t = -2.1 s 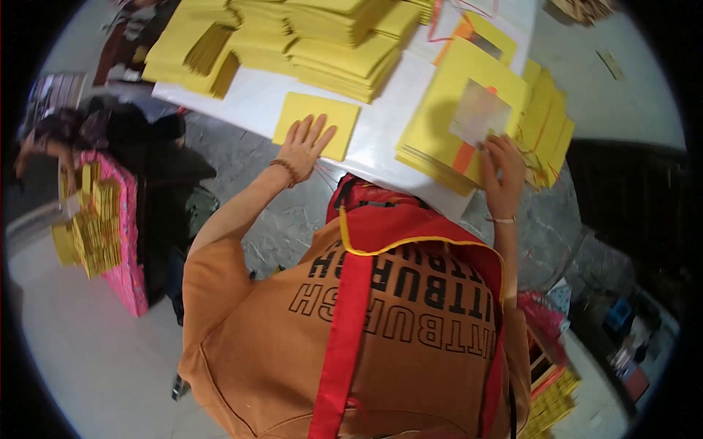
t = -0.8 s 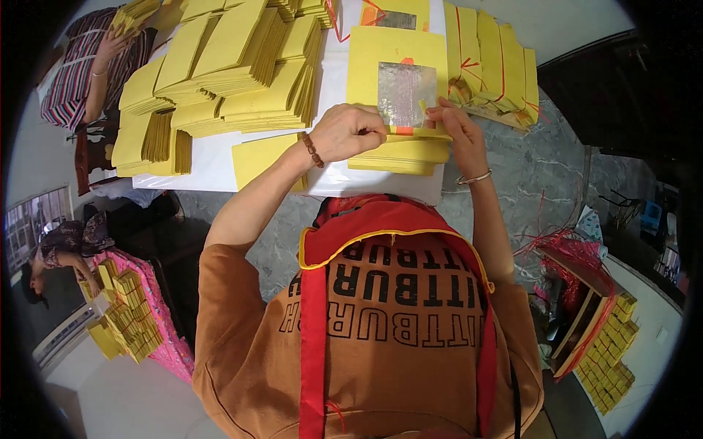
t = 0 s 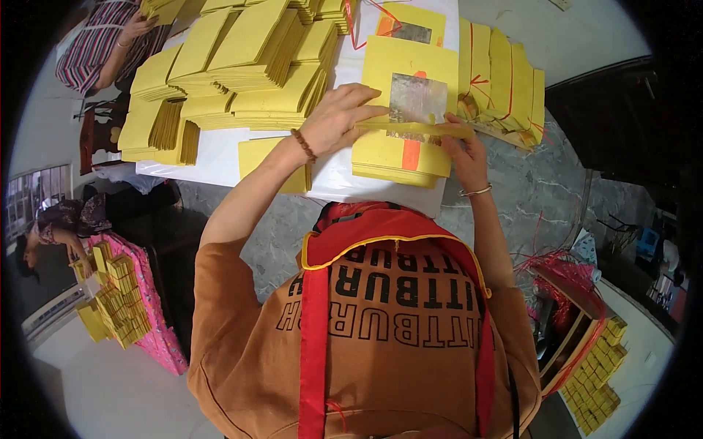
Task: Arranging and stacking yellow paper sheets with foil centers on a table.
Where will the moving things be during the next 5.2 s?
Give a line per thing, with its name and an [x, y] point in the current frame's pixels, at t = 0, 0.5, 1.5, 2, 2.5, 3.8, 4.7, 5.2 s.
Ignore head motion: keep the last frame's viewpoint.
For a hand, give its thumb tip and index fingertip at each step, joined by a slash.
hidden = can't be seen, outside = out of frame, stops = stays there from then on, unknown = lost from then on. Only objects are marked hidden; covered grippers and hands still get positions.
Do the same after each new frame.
yellow paper with square foil center: [410, 97] [405, 133] [409, 107] [406, 112] [381, 120] [273, 163] [257, 168] [257, 168]
left hand: [368, 136]/[387, 113] [367, 155]/[377, 140] [412, 124]/[421, 95] [411, 148]/[417, 113] [365, 136]/[379, 96] [281, 186]/[300, 157] [384, 151]/[382, 149] [382, 145]/[383, 145]
right hand: [443, 139]/[443, 127] [433, 170]/[430, 155] [436, 132]/[448, 111] [413, 164]/[427, 134] [450, 153]/[458, 122] [438, 142]/[437, 131] [449, 136]/[433, 136] [440, 146]/[434, 138]

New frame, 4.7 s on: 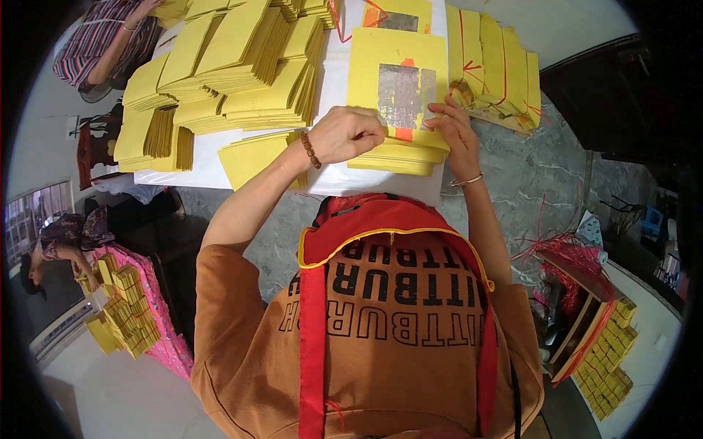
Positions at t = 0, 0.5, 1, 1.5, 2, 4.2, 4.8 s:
stack of folded yellow paper: [261, 154] [261, 154] [261, 154] [261, 154] [261, 154] [272, 164] [279, 158]
yellow paper with square foil center: [398, 92] [398, 89] [399, 114] [407, 99] [403, 96] [278, 157] hidden
left hand: [377, 141]/[375, 139] [375, 135]/[376, 135] [343, 139]/[368, 126] [364, 94]/[351, 101] [366, 88]/[355, 95] [280, 179]/[282, 153] [262, 160]/[248, 161]
right hand: [443, 122]/[427, 123] [435, 132]/[428, 124] [440, 152]/[437, 142] [432, 113]/[443, 90] [432, 108]/[440, 90] [306, 180]/[303, 175] [307, 180]/[306, 159]

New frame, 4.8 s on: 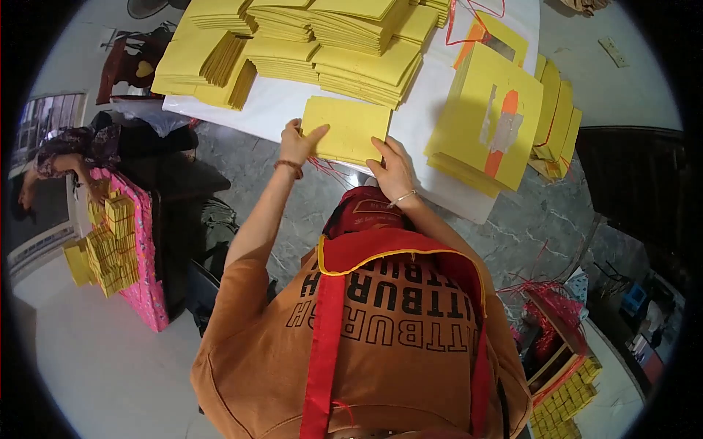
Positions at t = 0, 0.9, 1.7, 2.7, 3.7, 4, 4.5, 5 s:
stack of folded yellow paper: [346, 131] [361, 135] [314, 118] [306, 114] stops
yellow paper with torn foil and orange stripe: [492, 116] [492, 116] [492, 116] [492, 116] [494, 111] [493, 110] [495, 110] [487, 138]
left hand: [325, 127]/[305, 122] [343, 144]/[338, 123] [294, 120]/[277, 114] [361, 116]/[369, 106] [469, 145]/[465, 143] [465, 140]/[461, 140] [466, 164]/[487, 136] [454, 143]/[467, 135]
right hand: [368, 162]/[374, 141] [374, 151]/[398, 126] [325, 148]/[336, 110] [508, 154]/[510, 142] [531, 154]/[507, 146] [503, 174]/[507, 145] [507, 159]/[506, 149] [502, 177]/[501, 162]

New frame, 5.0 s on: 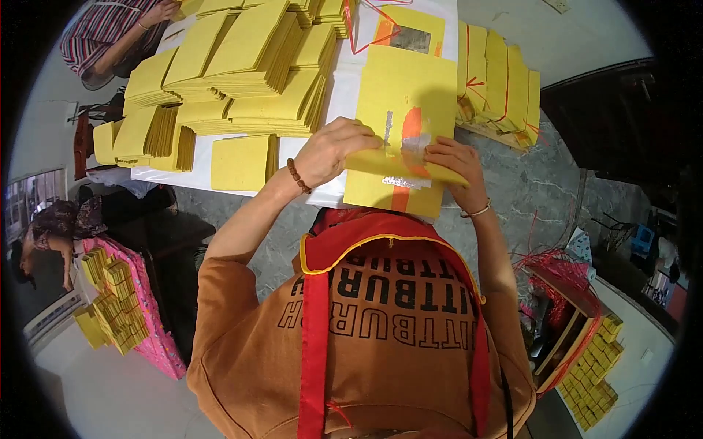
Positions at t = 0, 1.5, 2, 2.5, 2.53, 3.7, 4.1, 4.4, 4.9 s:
yellow paper with torn foil and orange stripe: [408, 137] [405, 107] [406, 111] [311, 118] [295, 133] [246, 163] [240, 162] stops
yellow sheet with orange stripe and foil scrap: [393, 195] [393, 195] [393, 195] [393, 195] [393, 195] [406, 131] [405, 129] [403, 107] [411, 109]
left hand: [366, 155]/[377, 143] [411, 151]/[418, 108] [409, 142]/[421, 108] [285, 131]/[302, 100] [271, 145]/[286, 116] [236, 196]/[254, 162] [371, 206]/[396, 184] [372, 149]/[394, 128] [385, 164]/[412, 140]
right hand: [434, 172]/[429, 156] [436, 125]/[448, 106] [430, 162]/[445, 126] [434, 158]/[437, 129] [436, 158]/[437, 130] [436, 159]/[434, 138] [433, 157]/[432, 135] [472, 138]/[468, 112] [478, 143]/[461, 124]

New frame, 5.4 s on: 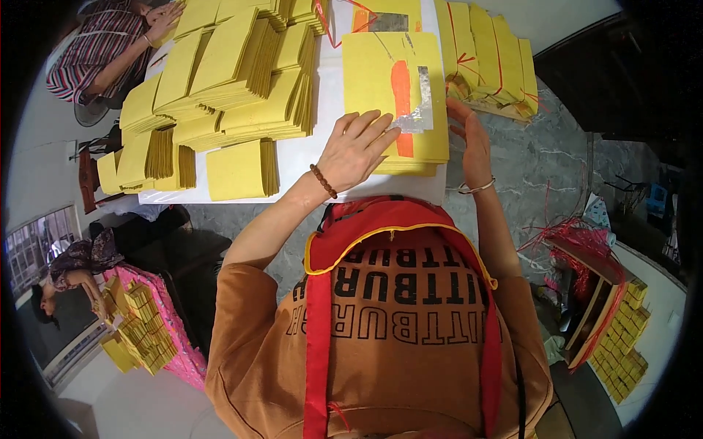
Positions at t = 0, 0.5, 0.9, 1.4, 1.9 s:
yellow sheet with orange stripe and foil scrap: [395, 97] [397, 99] [395, 99] [384, 85] [386, 91]
left hand: [376, 158]/[397, 129] [376, 159]/[395, 129] [382, 138]/[377, 107] [384, 95]/[382, 105] [372, 86]/[377, 87]
right hand: [471, 113]/[449, 100] [460, 116]/[446, 107] [457, 118]/[443, 109] [380, 157]/[374, 136] [447, 130]/[443, 115]

